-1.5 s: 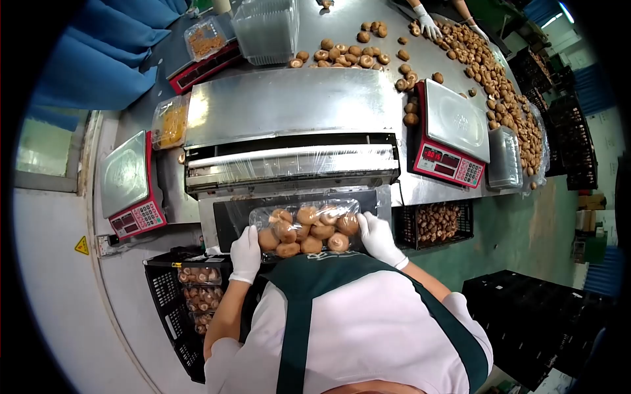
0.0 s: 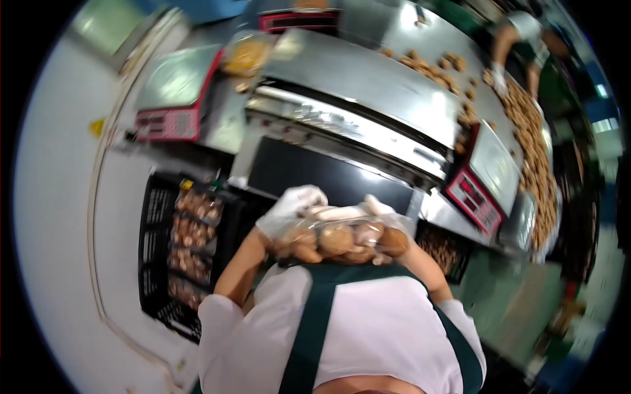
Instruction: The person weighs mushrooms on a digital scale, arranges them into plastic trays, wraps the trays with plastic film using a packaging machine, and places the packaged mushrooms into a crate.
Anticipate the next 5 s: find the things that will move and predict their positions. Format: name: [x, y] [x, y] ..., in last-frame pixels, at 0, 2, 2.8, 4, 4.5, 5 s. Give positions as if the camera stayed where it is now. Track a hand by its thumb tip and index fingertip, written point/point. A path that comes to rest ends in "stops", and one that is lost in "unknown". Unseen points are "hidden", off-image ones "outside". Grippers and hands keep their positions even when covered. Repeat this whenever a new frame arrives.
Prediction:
clear plastic tray: hidden hidden [521, 215] [491, 171] stops
left hand: [319, 210]/[328, 209] [246, 160]/[242, 154] [461, 173]/[461, 171] [468, 104]/[464, 91] [403, 55]/[386, 44] [415, 64]/[393, 51]
right hand: [370, 187]/[341, 221] [520, 224]/[523, 227] [518, 224]/[517, 225] [516, 173]/[518, 160] [491, 127]/[493, 115] [444, 99]/[443, 96]

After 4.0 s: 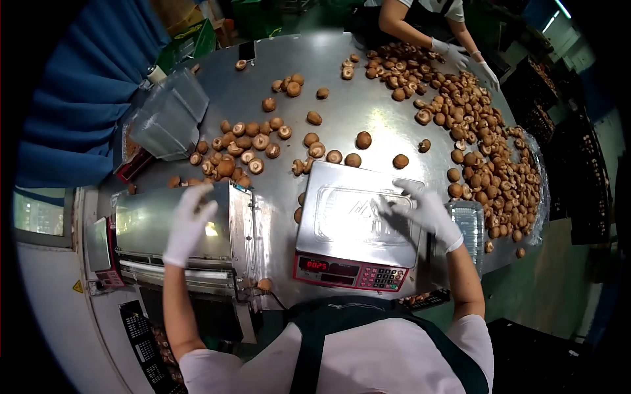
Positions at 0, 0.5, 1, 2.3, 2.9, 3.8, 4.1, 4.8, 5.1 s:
handful of brown mushrooms: hidden hidden hidden hidden hidden [298, 147] [296, 148] [358, 164] [372, 220]
left hand: [213, 204]/[209, 186] [218, 135]/[206, 131] [234, 135]/[216, 132] [279, 149]/[272, 138] [206, 166]/[190, 161] [296, 154]/[283, 132] [293, 161]/[291, 133] [352, 183]/[360, 138] [372, 229]/[384, 212]
right hand: [393, 209]/[394, 183] [354, 145]/[355, 123] [276, 154]/[275, 150] [485, 295]/[500, 290] [363, 163]/[365, 139] [313, 161]/[306, 127] [306, 160]/[296, 128] [363, 182]/[371, 135] [383, 222]/[385, 199]

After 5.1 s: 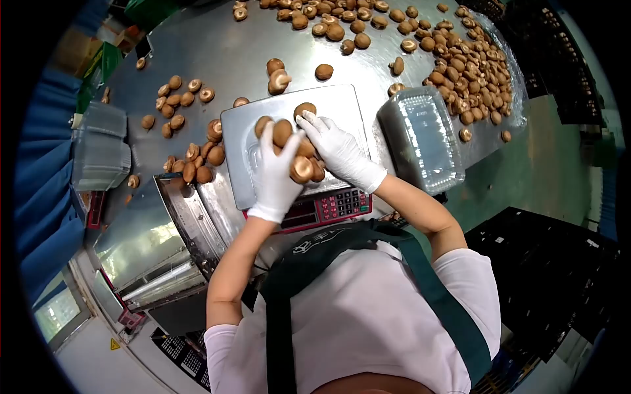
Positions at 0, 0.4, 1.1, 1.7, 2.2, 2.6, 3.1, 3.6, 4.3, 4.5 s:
handful of brown mushrooms: [296, 148] [295, 163] [278, 170] [286, 161] [305, 154] [307, 153] [308, 155] [316, 158] [302, 160] [302, 160]
left hand: [300, 158]/[302, 134] [288, 193]/[285, 159] [192, 182]/[191, 172] [259, 143]/[244, 125] [314, 168]/[320, 151] [323, 175]/[333, 157] [322, 171]/[331, 153] [314, 151]/[323, 131] [241, 190]/[231, 174] [272, 194]/[259, 177]
right hand: [314, 145]/[304, 119] [332, 175]/[330, 135] [292, 155]/[284, 120] [331, 152]/[329, 135] [315, 135]/[302, 113] [327, 128]/[318, 105] [350, 150]/[347, 121] [360, 165]/[357, 144] [381, 141]/[378, 132] [367, 142]/[366, 131]

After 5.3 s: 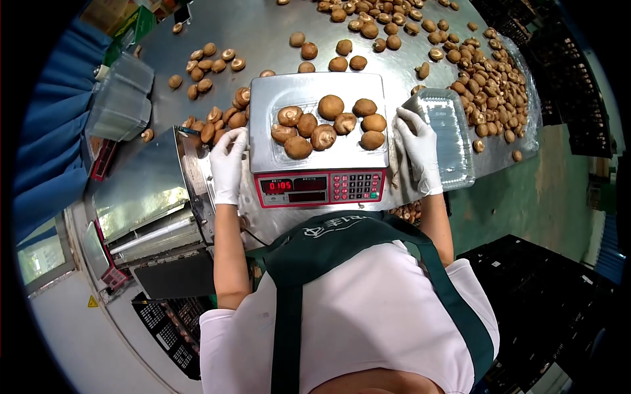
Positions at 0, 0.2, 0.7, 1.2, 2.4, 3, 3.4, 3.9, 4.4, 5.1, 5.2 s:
clear plastic tray: [329, 128] [329, 128] [328, 128] [220, 149] [133, 202] [133, 202] [133, 202] [132, 201] [132, 204] [174, 281] [175, 288]
handful of brown mushrooms: [328, 126] [328, 126] [327, 127] [213, 150] [130, 203] [130, 203] [130, 203] [130, 203] [130, 206] [172, 283] [172, 290]
sheet of plastic wrap film: hidden hidden hidden hidden [146, 242] [122, 293] [125, 189] [137, 193] [136, 198] [175, 278] [175, 284]
left hand: [245, 135]/[247, 130] [244, 138]/[245, 134] [277, 133]/[271, 131] [171, 170]/[171, 162] [125, 255]/[127, 250] [103, 292]/[103, 291] [94, 188]/[92, 183] [109, 200]/[117, 205] [115, 203]/[121, 213] [153, 278]/[159, 287] [146, 283]/[152, 289]
right hand: [398, 120]/[400, 110] [406, 118]/[406, 110] [383, 123]/[383, 126] [283, 130]/[288, 133] [181, 236]/[167, 230] [162, 313]/[168, 313] [143, 150]/[135, 132] [151, 175]/[162, 170] [154, 190]/[167, 187] [192, 278]/[203, 278] [197, 274]/[209, 273]

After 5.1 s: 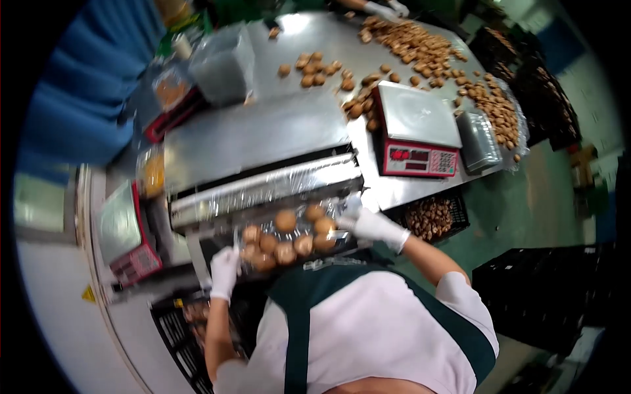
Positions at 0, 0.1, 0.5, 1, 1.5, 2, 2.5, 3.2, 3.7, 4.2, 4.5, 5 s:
clear plastic tray: [289, 239] [295, 243] [305, 255] [308, 297] [286, 311] [228, 320] [260, 359] hidden hidden hidden hidden hidden
handful of brown mushrooms: [289, 239] [294, 244] [305, 257] [308, 301] [283, 316] [228, 324] [259, 359] hidden hidden hidden hidden hidden
sheet of plastic wrap film: [289, 236] [294, 240] [304, 252] [306, 290] [284, 308] [228, 318] [259, 359] hidden hidden hidden hidden hidden
clear plastic tray: hidden hidden hidden hidden hidden hidden hidden hidden [485, 133] [477, 135] [483, 131] [421, 126]
left hand: [236, 248]/[239, 263] [227, 252]/[231, 263] [268, 278]/[274, 263] [292, 291]/[313, 275] [236, 290]/[247, 287] [210, 329]/[209, 327] [254, 370]/[253, 373] [194, 295]/[191, 289] [273, 230]/[273, 221] [408, 179]/[409, 172] [381, 157]/[370, 151] [333, 123]/[323, 135]
right hand: [337, 219]/[340, 226] [350, 210]/[352, 217] [354, 236]/[342, 239] [362, 210]/[349, 224] [269, 280]/[274, 314] [256, 278]/[259, 286] [260, 275]/[265, 282] [332, 209]/[326, 215] [478, 143]/[481, 141] [478, 141]/[477, 145] [487, 132]/[488, 131] [452, 115]/[451, 103]

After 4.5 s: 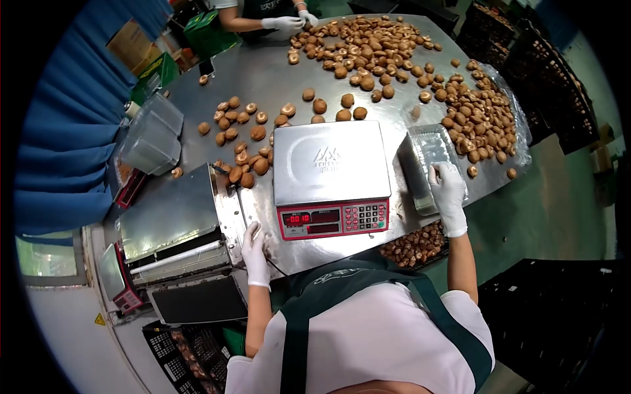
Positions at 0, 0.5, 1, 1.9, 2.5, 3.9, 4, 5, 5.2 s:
clear plastic tray: [436, 161] [337, 171] [344, 178] [344, 178] [344, 178] [343, 185] [339, 183] [343, 183] [344, 182]
handful of brown mushrooms: hidden hidden hidden [272, 117] [275, 111] [343, 176] stops
left hand: [260, 233]/[256, 223] [235, 188]/[239, 194] [231, 172]/[240, 182] [260, 116]/[252, 115] [279, 113]/[262, 103] [329, 175]/[323, 151] [318, 165]/[310, 146] [261, 172]/[262, 167] [252, 170]/[252, 166]
right hand: [430, 169]/[433, 167] [365, 156]/[364, 137] [351, 123]/[349, 90] [294, 127]/[280, 103] [290, 122]/[283, 97] [367, 191]/[368, 161] [374, 187]/[373, 161] [377, 154]/[379, 140] [383, 152]/[385, 137]

